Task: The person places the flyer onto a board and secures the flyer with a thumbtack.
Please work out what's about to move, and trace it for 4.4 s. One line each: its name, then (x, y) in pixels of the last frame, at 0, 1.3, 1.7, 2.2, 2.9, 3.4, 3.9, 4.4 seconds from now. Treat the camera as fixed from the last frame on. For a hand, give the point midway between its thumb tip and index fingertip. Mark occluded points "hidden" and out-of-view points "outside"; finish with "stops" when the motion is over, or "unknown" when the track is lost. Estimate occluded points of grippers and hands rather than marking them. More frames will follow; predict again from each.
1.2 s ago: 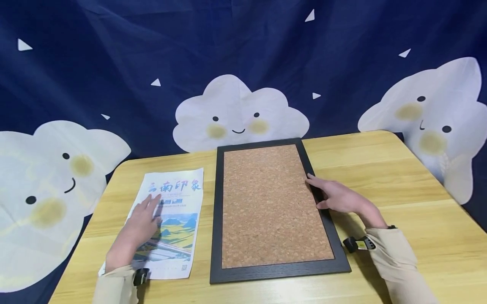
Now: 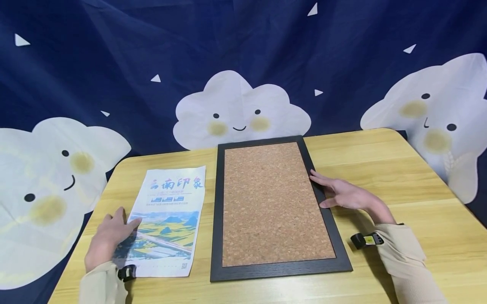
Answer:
colorful landscape flyer: (161, 218) (172, 212) (172, 212) (172, 205) (171, 197) (161, 184) (151, 164) (178, 155)
left hand: (126, 215) (140, 216) (136, 212) (134, 205) (134, 194) (120, 185) (111, 179) (135, 169)

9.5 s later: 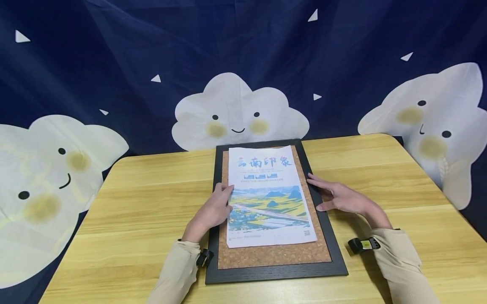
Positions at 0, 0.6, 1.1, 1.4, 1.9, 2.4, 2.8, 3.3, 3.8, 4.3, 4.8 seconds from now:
left hand: (231, 194) (231, 196) (232, 197) (231, 198) (233, 199) (234, 201) (234, 202) (235, 204) (236, 209) stops

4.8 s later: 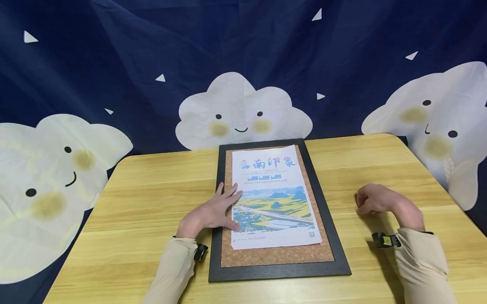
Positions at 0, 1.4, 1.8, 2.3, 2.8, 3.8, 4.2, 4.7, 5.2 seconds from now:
small thumbtack: (359, 210) (344, 192) (322, 173) (287, 158) (268, 156) (264, 155) (262, 156) (263, 156) hidden
right hand: (361, 211) (345, 194) (322, 174) (286, 159) (268, 155) (262, 154) stops

